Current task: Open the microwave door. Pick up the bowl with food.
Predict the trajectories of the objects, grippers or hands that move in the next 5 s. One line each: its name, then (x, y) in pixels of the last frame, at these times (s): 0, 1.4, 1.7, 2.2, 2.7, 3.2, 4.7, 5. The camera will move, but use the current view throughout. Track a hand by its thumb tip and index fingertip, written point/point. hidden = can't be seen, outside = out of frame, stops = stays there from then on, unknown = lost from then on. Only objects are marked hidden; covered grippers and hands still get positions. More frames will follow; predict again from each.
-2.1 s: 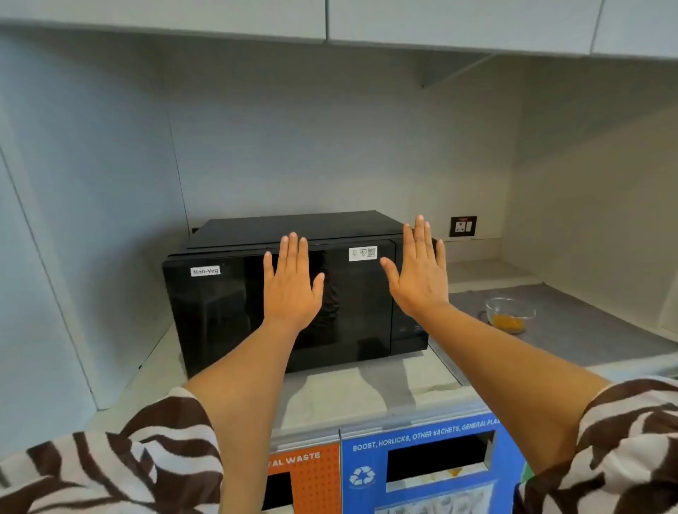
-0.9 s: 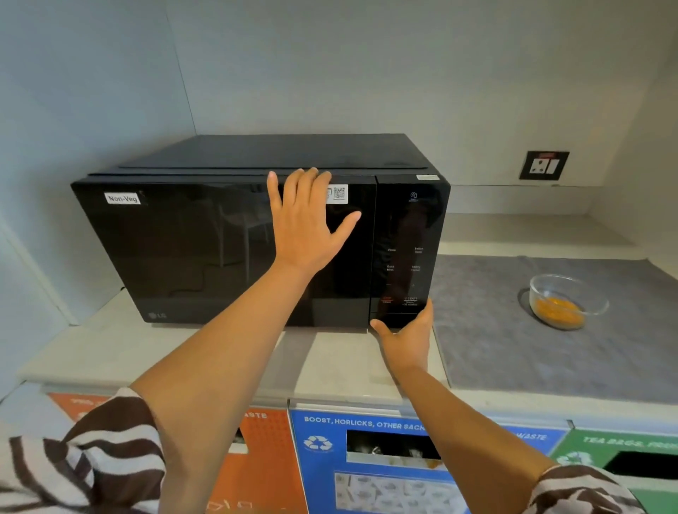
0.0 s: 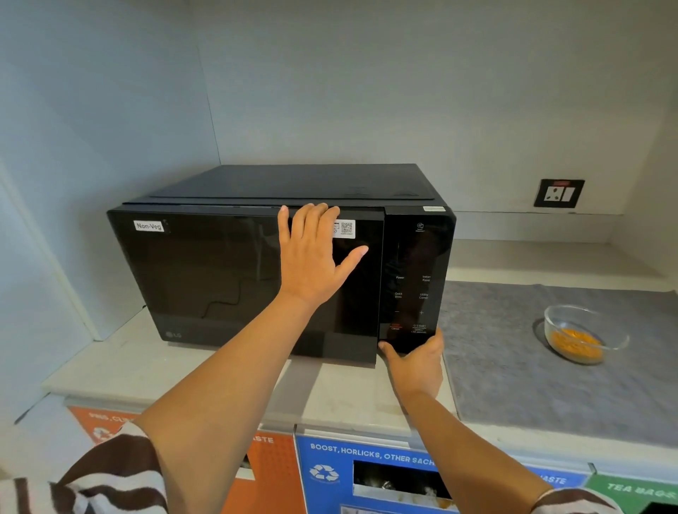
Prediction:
black microwave door: (254, 284) (157, 396) (109, 408) (90, 366) (81, 359) (55, 349) stops
left hand: (363, 240)/(332, 212) outside outside outside outside (148, 432)/(161, 399) (518, 319)/(507, 309) (518, 318)/(507, 309)
right hand: (379, 340)/(423, 323) outside/(369, 468) (228, 501)/(306, 441) (172, 497)/(256, 426) (217, 493)/(294, 425) (359, 463)/(409, 413) (598, 318)/(597, 334) (595, 321)/(587, 331)

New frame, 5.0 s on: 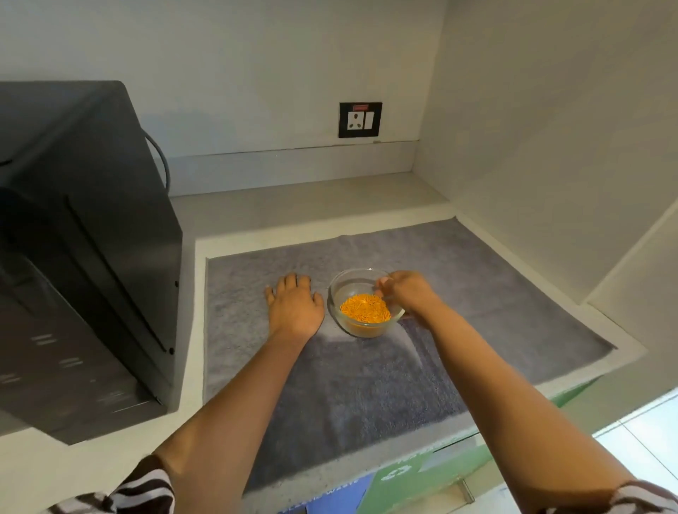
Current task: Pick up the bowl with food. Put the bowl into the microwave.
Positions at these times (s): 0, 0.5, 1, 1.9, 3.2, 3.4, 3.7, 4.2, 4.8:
glass bowl with orange food: (366, 303) (367, 289) (360, 357) outside outside outside outside outside outside
left hand: (313, 290)/(306, 278) (310, 288)/(305, 276) (296, 326)/(312, 320) outside outside outside outside outside outside
right hand: (382, 280)/(377, 293) (391, 266)/(381, 275) (389, 319)/(377, 332) outside outside outside outside outside outside

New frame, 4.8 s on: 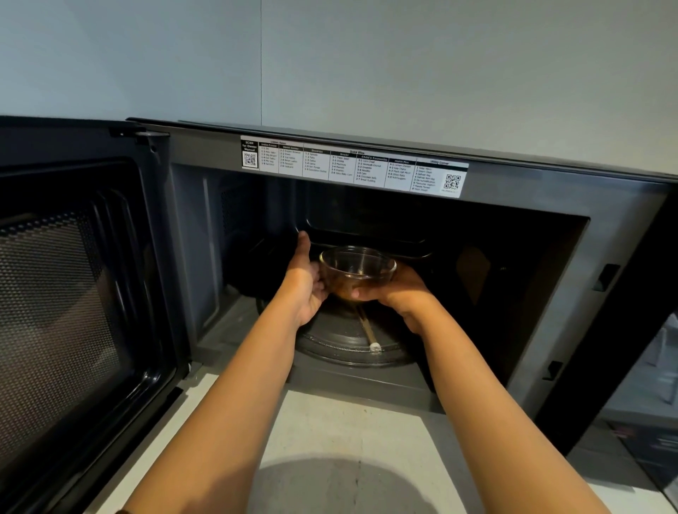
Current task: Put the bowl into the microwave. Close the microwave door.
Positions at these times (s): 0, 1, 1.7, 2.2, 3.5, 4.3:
black microwave door: (74, 313) (74, 313) (74, 313) outside (339, 357) (340, 304)
glass bowl with orange food: (356, 273) (356, 267) (374, 282) (374, 282) hidden hidden
left hand: (306, 231)/(343, 261) (295, 254)/(308, 235) (344, 257)/(313, 200) unknown
right hand: (348, 299)/(357, 265) (358, 254)/(384, 234) (459, 387)/(464, 319) unknown

